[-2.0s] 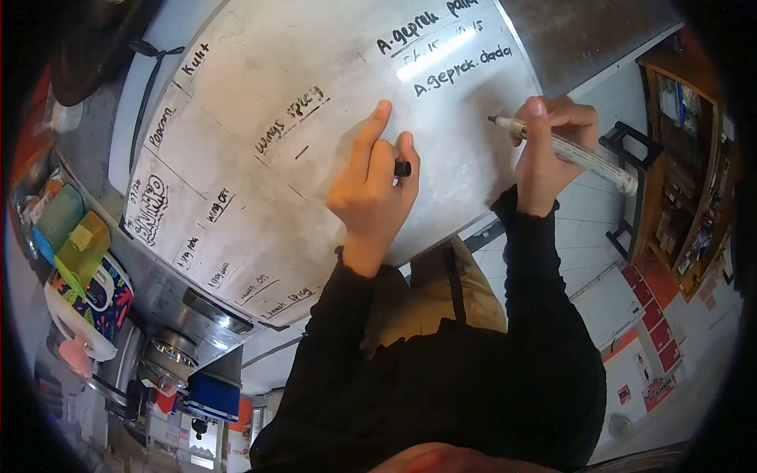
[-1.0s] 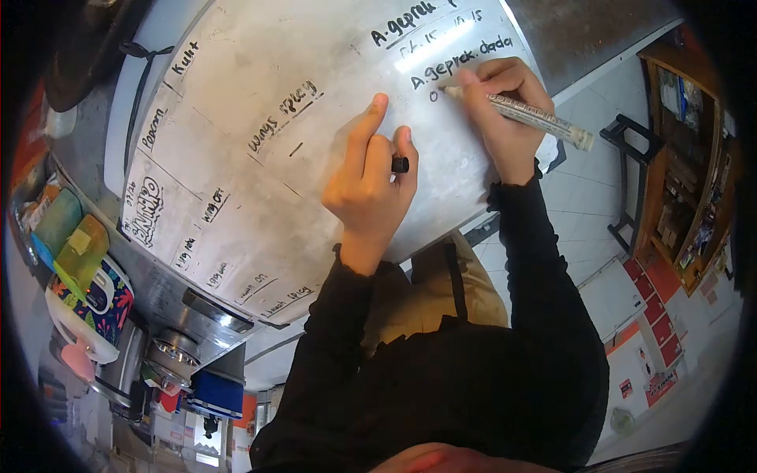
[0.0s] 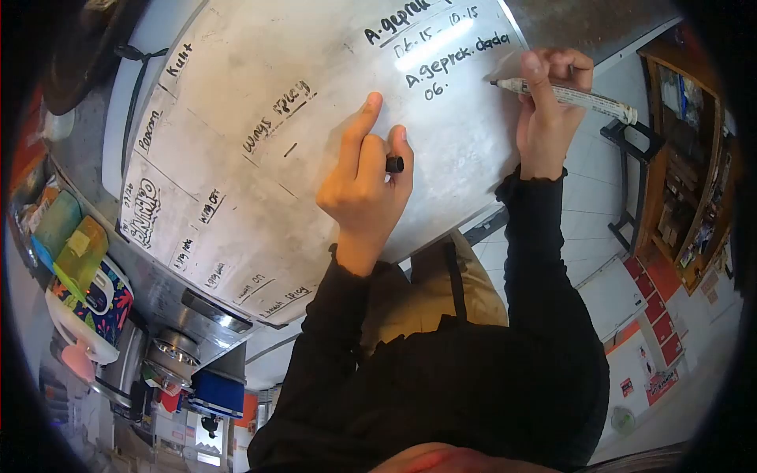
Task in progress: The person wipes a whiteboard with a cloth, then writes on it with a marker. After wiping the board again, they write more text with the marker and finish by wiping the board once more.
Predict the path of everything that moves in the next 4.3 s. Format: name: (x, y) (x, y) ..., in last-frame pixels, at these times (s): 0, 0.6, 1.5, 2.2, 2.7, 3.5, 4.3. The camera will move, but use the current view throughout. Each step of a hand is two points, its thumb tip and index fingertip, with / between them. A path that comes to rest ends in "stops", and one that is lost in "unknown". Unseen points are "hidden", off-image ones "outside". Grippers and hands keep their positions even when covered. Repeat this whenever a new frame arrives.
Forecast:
white whiteboard marker: (565, 96) (533, 98) (549, 99) (560, 88) (566, 90) (569, 96) (590, 100)
left hand: (395, 131)/(381, 164) (394, 129)/(383, 163) (394, 131)/(384, 164) (392, 132)/(383, 162) (393, 131)/(382, 165) (393, 132)/(383, 167) (382, 140)/(374, 159)
right hand: (528, 61)/(553, 59) (474, 70)/(490, 79) (502, 60)/(514, 76) (512, 53)/(525, 67) (524, 50)/(534, 66) (530, 52)/(537, 70) (570, 50)/(576, 71)

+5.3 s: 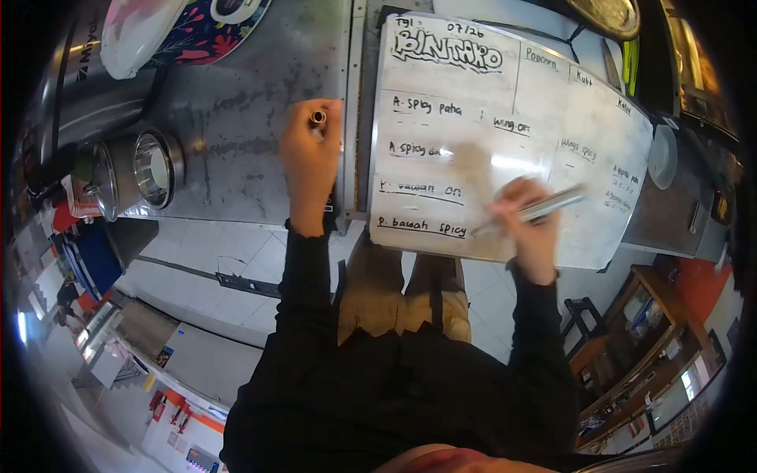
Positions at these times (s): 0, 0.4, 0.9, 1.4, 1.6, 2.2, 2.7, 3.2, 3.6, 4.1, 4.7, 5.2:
white whiteboard marker: (532, 212) (485, 205) (390, 194) (452, 148) (415, 141) (415, 138) (409, 145) (408, 138) (403, 140) (402, 179) (488, 212) (445, 154)
black marker cap: (318, 118) (298, 150) (325, 155) (358, 157) (359, 157) (365, 156) (365, 156) (368, 156) (369, 157) (326, 170) (349, 180) (354, 184)
small white wiping cloth: hidden (311, 177) (352, 173) (427, 128) (393, 123) (397, 115) (392, 119) (392, 114) (386, 117) (366, 166) (371, 182) (376, 183)
left hand: (332, 104)/(327, 112) (305, 151)/(312, 152) (321, 168)/(337, 156) (373, 167)/(359, 147) (375, 165)/(360, 145) (375, 163)/(361, 144) (373, 160)/(361, 139) (375, 162)/(363, 140) (374, 163)/(362, 142) (357, 170)/(337, 170) (365, 171)/(355, 172) (369, 170)/(358, 173)
right hand: (547, 195)/(555, 198) (441, 192)/(453, 182) (359, 193)/(366, 187) (444, 149)/(437, 130) (418, 140)/(407, 123) (412, 139)/(399, 115) (408, 142)/(399, 117) (405, 137)/(395, 115) (401, 139)/(391, 117) (378, 177)/(389, 172) (465, 244)/(464, 202) (447, 159)/(446, 145)

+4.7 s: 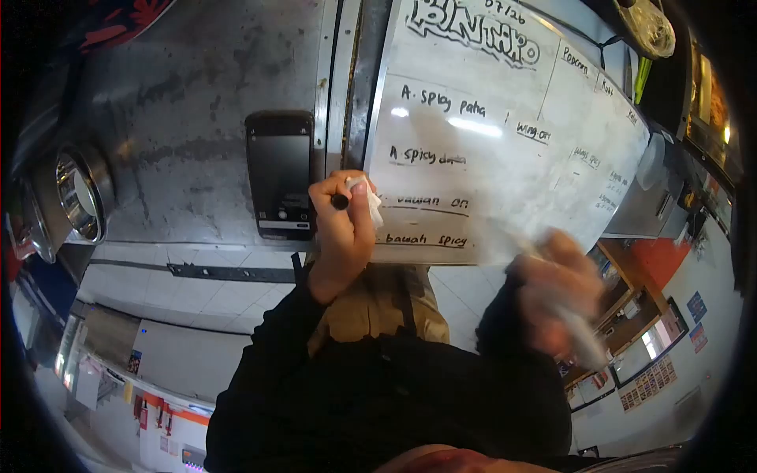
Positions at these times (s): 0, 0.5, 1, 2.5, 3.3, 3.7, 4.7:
white whiteboard marker: (556, 296) (508, 206) (564, 339) (475, 156) (473, 156) (472, 156) (523, 181)
small white wiping cloth: (370, 203) (373, 200) (370, 195) stops
right hand: (529, 331)/(526, 274) (518, 223)/(501, 185) (555, 402)/(558, 357) (434, 136)/(451, 129) (435, 133)/(450, 129) (434, 134)/(451, 128) (482, 153)/(504, 146)

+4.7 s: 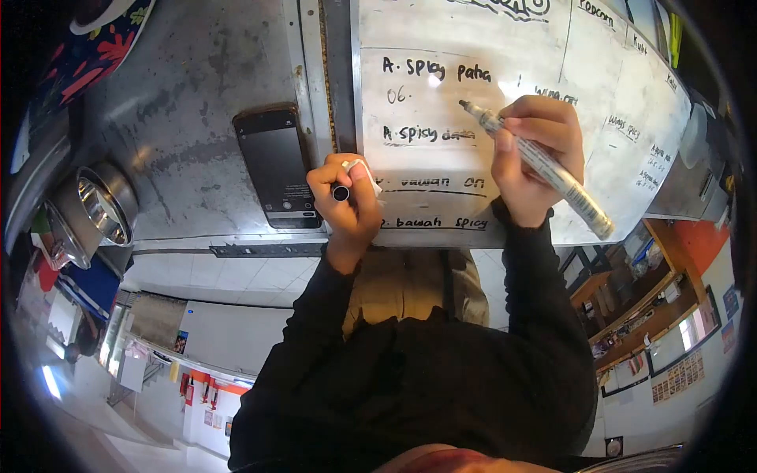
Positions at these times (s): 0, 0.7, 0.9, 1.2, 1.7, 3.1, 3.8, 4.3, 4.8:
white whiteboard marker: (536, 162) (494, 137) (496, 136) (498, 135) (498, 134) (492, 136) (503, 139) (507, 140) (532, 148)
right hand: (484, 128)/(508, 118) (453, 114)/(466, 104) (454, 113)/(467, 103) (454, 110)/(468, 102) (454, 109)/(470, 102) (449, 111)/(464, 104) (454, 113)/(470, 108) (456, 112)/(473, 107) (488, 113)/(507, 111)

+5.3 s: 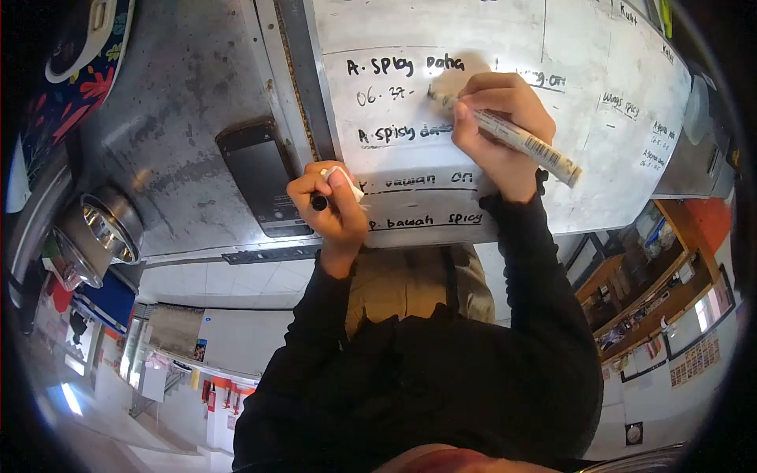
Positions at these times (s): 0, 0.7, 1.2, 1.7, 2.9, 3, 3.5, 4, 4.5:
white whiteboard marker: (503, 132) (522, 134) (525, 134) (531, 132) (414, 214) (413, 213) (423, 216) (444, 218) (441, 218)
black marker cap: (318, 202) (316, 201) (314, 202) (314, 202) (302, 210) (302, 210) (306, 207) stops
small white wiping cloth: (351, 184) (349, 185) (349, 185) (350, 186) (340, 198) (340, 197) (343, 196) stops
left hand: (335, 173)/(325, 183) (333, 171)/(322, 183) (330, 172)/(320, 184) (330, 171)/(320, 183) (319, 181)/(308, 191) (319, 180)/(311, 189) (324, 177)/(314, 188) stops
right hand: (454, 103)/(473, 98) (474, 100)/(492, 98) (479, 97)/(498, 96) (490, 97)/(505, 96) (377, 187)/(393, 185) (377, 187)/(392, 183) (389, 183)/(405, 181) (403, 181)/(420, 181) (408, 179)/(427, 181)

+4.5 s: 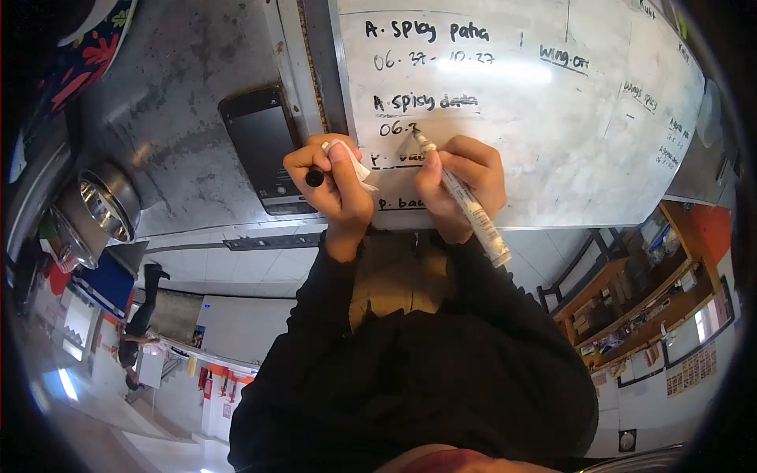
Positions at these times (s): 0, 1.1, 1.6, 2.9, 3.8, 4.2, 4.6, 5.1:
white whiteboard marker: (461, 196) (533, 198) (516, 177) (530, 180) (541, 182) (616, 257) (554, 252) (601, 290)
black marker cap: (315, 177) (313, 178) (313, 176) (313, 177) (312, 175) (310, 174) (299, 173) (293, 167)
left hand: (335, 146)/(326, 155) (334, 147)/(322, 158) (335, 146)/(324, 158) (335, 147)/(323, 157) (333, 146)/(322, 156) (332, 146)/(321, 158) (325, 149)/(312, 160) (321, 151)/(307, 153)
right hand: (426, 152)/(447, 154) (500, 161)/(522, 166) (482, 146)/(500, 147) (498, 141)/(515, 146) (522, 144)/(536, 154) (628, 230)/(625, 234) (536, 232)/(553, 229) (591, 299)/(581, 277)

